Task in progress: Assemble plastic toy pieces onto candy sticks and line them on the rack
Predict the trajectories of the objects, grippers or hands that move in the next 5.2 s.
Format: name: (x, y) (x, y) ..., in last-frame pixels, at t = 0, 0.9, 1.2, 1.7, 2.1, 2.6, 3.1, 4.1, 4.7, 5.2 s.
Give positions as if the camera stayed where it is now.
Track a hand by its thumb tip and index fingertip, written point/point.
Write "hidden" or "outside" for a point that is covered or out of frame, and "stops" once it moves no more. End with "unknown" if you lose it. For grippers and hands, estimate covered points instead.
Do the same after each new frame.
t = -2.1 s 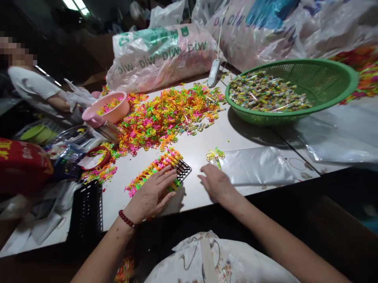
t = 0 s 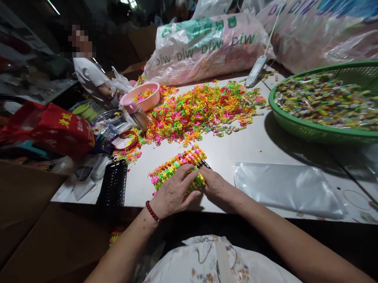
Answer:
yellow toy bicycle with a pink wheel: hidden hidden hidden hidden (199, 139) (200, 155) (208, 175) (209, 189) (210, 188) (211, 191)
wrapped candy stick: hidden hidden hidden (224, 127) (231, 151) (219, 163) (217, 175) (215, 189) (215, 190) (216, 194)
left hand: (198, 193)/(202, 174) (184, 188)/(194, 171) (164, 181)/(169, 163) (200, 139)/(200, 132) (195, 133)/(196, 136) (197, 147)/(196, 150) (209, 179)/(208, 172) (204, 177)/(207, 186) (205, 178)/(208, 185) (208, 178)/(207, 189)
right hand: (204, 182)/(196, 179) (221, 140)/(214, 138) (218, 132)/(218, 129) (223, 132)/(224, 133) (225, 152)/(224, 154) (215, 160)/(218, 163) (214, 178)/(212, 174) (215, 193)/(211, 191) (216, 191)/(213, 192) (215, 197)/(212, 196)

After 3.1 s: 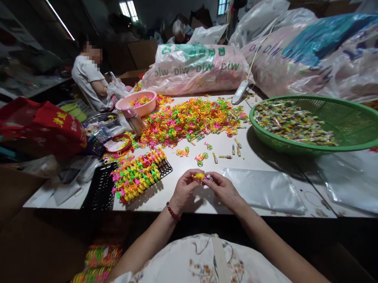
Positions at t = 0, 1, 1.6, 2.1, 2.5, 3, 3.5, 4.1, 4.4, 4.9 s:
yellow toy bicycle with a pink wheel: (200, 177) (200, 190) (201, 190) (202, 193) (200, 192) (197, 185) stops
wrapped candy stick: (207, 178) (205, 190) (206, 191) (206, 194) (203, 194) (207, 192) stops
toy bicycle with green wheels: (201, 159) (201, 159) (201, 159) (201, 159) (201, 159) (204, 156) (198, 165) (197, 182) (197, 182) (202, 187)
wrapped candy stick: (215, 158) (215, 158) (215, 158) (215, 158) (215, 158) (215, 156) (222, 172) (205, 183) (204, 186) (207, 186)
left hand: (200, 179)/(200, 173) (196, 178)/(198, 187) (197, 180)/(199, 187) (200, 180)/(198, 191) (197, 179)/(197, 189) (203, 158)/(202, 157) (197, 165)/(198, 165) (198, 177)/(193, 176) (193, 172)/(194, 177) (200, 176)/(199, 183)
right hand: (205, 180)/(203, 177) (205, 192)/(201, 191) (206, 191)/(204, 193) (205, 196)/(203, 196) (202, 196)/(199, 200) (214, 158)/(216, 158) (216, 171)/(217, 172) (205, 184)/(200, 180) (203, 187)/(199, 184) (205, 187)/(203, 188)

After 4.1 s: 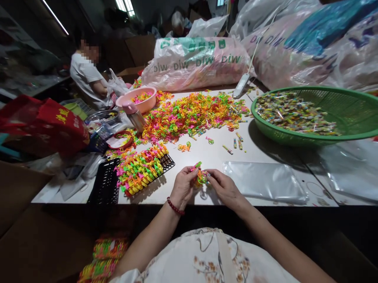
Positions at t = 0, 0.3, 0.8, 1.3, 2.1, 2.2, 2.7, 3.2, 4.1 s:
toy bicycle with green wheels: (199, 175) (199, 175) (204, 180) (205, 181) (206, 179) (205, 175) (209, 173) stops
wrapped candy stick: (207, 175) (206, 179) (209, 178) (211, 182) (207, 181) (207, 176) (218, 171) stops
orange toy bicycle: (184, 147) (184, 147) (184, 147) (184, 147) (184, 147) (184, 147) (187, 145) (197, 163) (206, 172)
wrapped candy stick: (227, 149) (227, 149) (227, 149) (227, 149) (227, 149) (227, 149) (226, 148) (211, 167) (212, 173)
left hand: (200, 169)/(196, 169) (195, 165)/(197, 170) (202, 169)/(202, 175) (204, 170)/(203, 177) (202, 169)/(203, 176) (198, 163)/(200, 169) (188, 145)/(188, 148) (195, 156)/(195, 163) (202, 163)/(202, 170)
right hand: (207, 176)/(202, 173) (205, 179)/(202, 176) (208, 179)/(206, 180) (211, 178)/(209, 186) (207, 182)/(203, 184) (208, 178)/(205, 179) (227, 149)/(226, 151) (209, 169)/(209, 166) (211, 176)/(207, 174)

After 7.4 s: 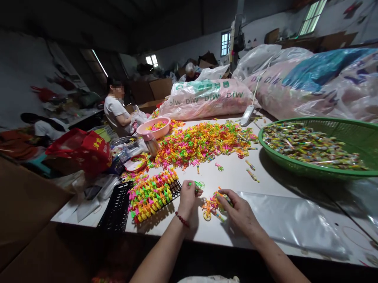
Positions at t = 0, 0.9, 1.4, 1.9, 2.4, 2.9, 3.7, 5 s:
green toy bicycle: (198, 187) (222, 206) hidden hidden hidden hidden hidden hidden
pink toy bicycle with orange wheels: hidden hidden hidden (204, 201) (206, 219) (207, 222) (208, 219) (178, 188)
left hand: (198, 181)/(195, 185) (176, 144)/(177, 145) (202, 182)/(202, 185) (207, 200)/(206, 205) (207, 208)/(208, 207) (204, 205)/(208, 217) (205, 207)/(207, 219) (166, 194)/(173, 182)
right hand: (217, 196)/(217, 196) (204, 170)/(205, 168) (212, 182)/(214, 187) (209, 221)/(205, 221) (217, 221)/(214, 217) (217, 221)/(218, 229) (215, 230)/(209, 228) (173, 191)/(175, 193)

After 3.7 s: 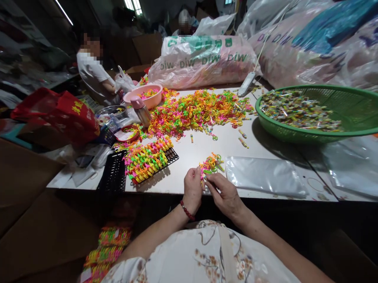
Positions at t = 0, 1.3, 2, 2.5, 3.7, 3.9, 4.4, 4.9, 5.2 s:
pink toy bicycle with orange wheels: (203, 175) (174, 153) (173, 157) hidden hidden hidden hidden hidden hidden
left hand: (200, 166)/(201, 177) (162, 158)/(169, 148) (165, 158)/(170, 147) (167, 161)/(170, 147) (167, 165)/(170, 152) (167, 164)/(169, 149) (167, 163)/(169, 145) (170, 164)/(171, 147) (170, 166)/(170, 149)
right hand: (208, 183)/(203, 182) (169, 156)/(171, 158) (170, 161)/(170, 162) unknown

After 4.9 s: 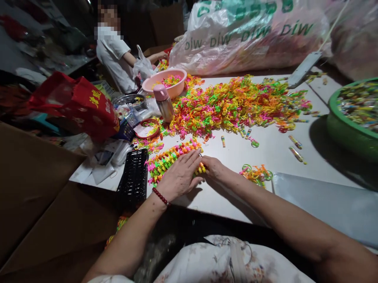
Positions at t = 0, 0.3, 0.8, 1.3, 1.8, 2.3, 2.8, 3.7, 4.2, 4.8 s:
left hand: (202, 178)/(204, 156) (201, 179)/(203, 158) (204, 178)/(206, 161) (204, 177)/(206, 153) (206, 178)/(208, 154) (206, 177)/(209, 156) (205, 176)/(209, 157) (207, 179)/(210, 152) (208, 179)/(211, 153) (211, 176)/(210, 152)
right hand: (199, 171)/(198, 169) (203, 171)/(200, 169) (264, 182)/(266, 186) (203, 162)/(204, 164) (204, 167)/(202, 167) (241, 167)/(231, 160) (233, 169)/(229, 168) (208, 162)/(206, 165) (207, 161)/(204, 164) (206, 164)/(202, 164)

